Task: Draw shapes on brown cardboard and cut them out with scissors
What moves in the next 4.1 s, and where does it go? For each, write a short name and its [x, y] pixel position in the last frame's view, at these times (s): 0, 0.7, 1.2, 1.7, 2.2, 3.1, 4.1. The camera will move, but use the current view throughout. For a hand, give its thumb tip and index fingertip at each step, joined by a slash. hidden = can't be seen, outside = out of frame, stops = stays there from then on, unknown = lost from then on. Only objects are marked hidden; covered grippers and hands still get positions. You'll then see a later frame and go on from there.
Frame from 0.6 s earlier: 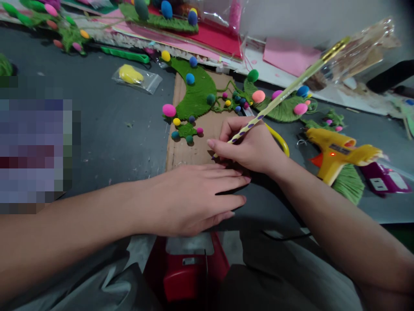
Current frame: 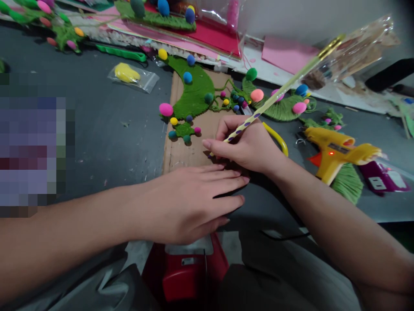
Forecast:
yellow pencil with purple dots: [278, 95] [276, 92] [284, 83] [277, 86] [278, 87] [308, 120] [305, 155]
left hand: [226, 217]/[243, 203] [224, 218]/[245, 203] [228, 218]/[245, 205] [228, 219]/[244, 205] [228, 218]/[244, 207] [227, 223]/[246, 206] [217, 258]/[250, 216]
right hand: [203, 147]/[221, 149] [206, 149]/[223, 149] [206, 137]/[224, 141] [210, 141]/[224, 143] [208, 140]/[223, 143] [211, 129]/[223, 134] [215, 154]/[233, 157]

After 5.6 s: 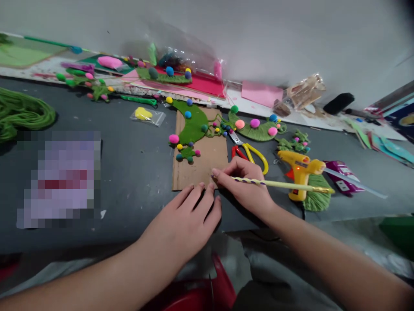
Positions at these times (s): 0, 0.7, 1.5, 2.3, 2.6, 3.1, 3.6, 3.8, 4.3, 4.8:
left hand: [207, 215]/[217, 200] [198, 229]/[216, 202] stops

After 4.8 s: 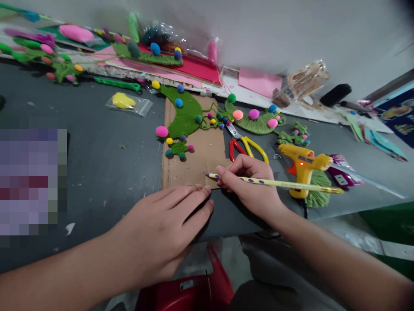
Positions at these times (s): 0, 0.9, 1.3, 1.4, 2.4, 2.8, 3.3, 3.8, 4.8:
yellow pencil with purple dots: [275, 183] [274, 184] [280, 185] [285, 191] [287, 198] [289, 199] [290, 200] [297, 208] [293, 204]
left hand: [194, 233]/[212, 209] [194, 234]/[212, 209] [195, 232]/[212, 208] [196, 231]/[212, 208] [193, 231]/[212, 207] [195, 231]/[212, 209] [195, 234]/[210, 211] [190, 237]/[221, 210] [193, 234]/[216, 209]
right hand: [215, 171]/[227, 182] [215, 172]/[228, 184] [223, 166]/[233, 179] [225, 166]/[233, 177] [221, 178]/[231, 188] [223, 176]/[232, 188] [225, 174]/[233, 186] [229, 173]/[237, 181] [225, 176]/[233, 186]

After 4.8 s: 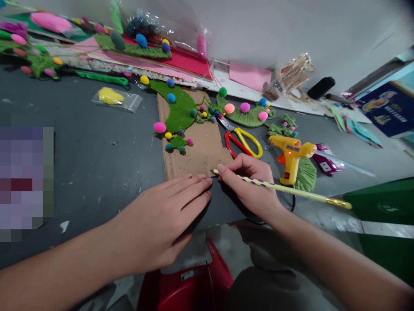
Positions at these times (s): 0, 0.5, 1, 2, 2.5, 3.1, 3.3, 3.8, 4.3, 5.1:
yellow pencil with purple dots: [281, 188] [281, 188] [283, 187] [284, 184] [270, 171] [251, 145] [250, 142] stops
brown cardboard sheet: [191, 136] [191, 136] [191, 136] [191, 135] [184, 137] [180, 136] stops
right hand: [219, 167]/[227, 177] [218, 167]/[226, 177] [220, 166]/[228, 177] [222, 163]/[230, 174] [212, 156]/[219, 164] [194, 157]/[213, 163] [195, 158]/[216, 163] [195, 158]/[216, 164] [197, 159]/[216, 163] [199, 160]/[217, 164]

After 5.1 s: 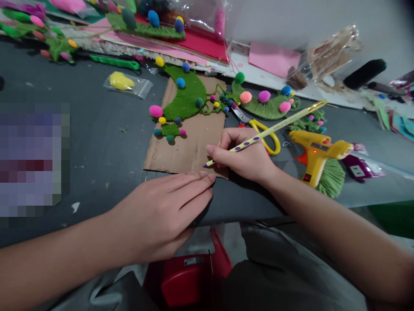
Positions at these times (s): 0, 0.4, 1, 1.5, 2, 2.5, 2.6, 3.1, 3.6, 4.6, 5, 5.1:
yellow pencil with purple dots: [265, 133] [264, 132] [265, 133] [266, 134] [282, 131] [275, 127] [275, 126] [274, 125] [276, 132] [191, 88] [192, 88] [190, 85]
brown cardboard sheet: [188, 126] [188, 126] [188, 126] [188, 126] [188, 126] [188, 126] [188, 126] [188, 126] [185, 126] [150, 123] stops
left hand: [195, 216]/[212, 194] [198, 217]/[212, 194] [197, 216]/[212, 194] [195, 218]/[212, 194] [196, 217]/[212, 195] [194, 217]/[211, 194] [194, 217]/[211, 195] [194, 217]/[211, 195] [192, 216]/[206, 194] [184, 224]/[203, 188] [173, 226]/[207, 185] [173, 226]/[207, 185]
right hand: [207, 153]/[226, 158] [208, 154]/[226, 158] [209, 154]/[226, 158] [208, 155]/[228, 159] [213, 151]/[232, 155] [213, 148]/[231, 157] [213, 149]/[231, 157] [213, 150]/[231, 158] [205, 137]/[224, 150] [140, 140]/[169, 138] [144, 141]/[168, 141] [148, 143]/[169, 142]

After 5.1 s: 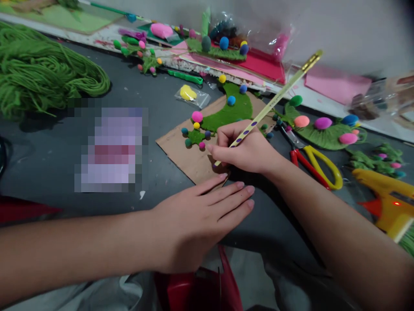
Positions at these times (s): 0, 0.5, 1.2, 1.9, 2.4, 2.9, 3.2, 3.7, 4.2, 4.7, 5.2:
yellow pencil with purple dots: [268, 109] [272, 104] [280, 110] [269, 109] [270, 110] [271, 110] [271, 107] [293, 112] [289, 117] stops
right hand: [208, 152]/[228, 155] [211, 153]/[229, 155] [213, 155]/[232, 158] [212, 158]/[227, 160] [211, 158]/[227, 160] [212, 159]/[227, 161] [212, 159]/[227, 161] [210, 131]/[233, 144] [219, 148]/[231, 153] stops

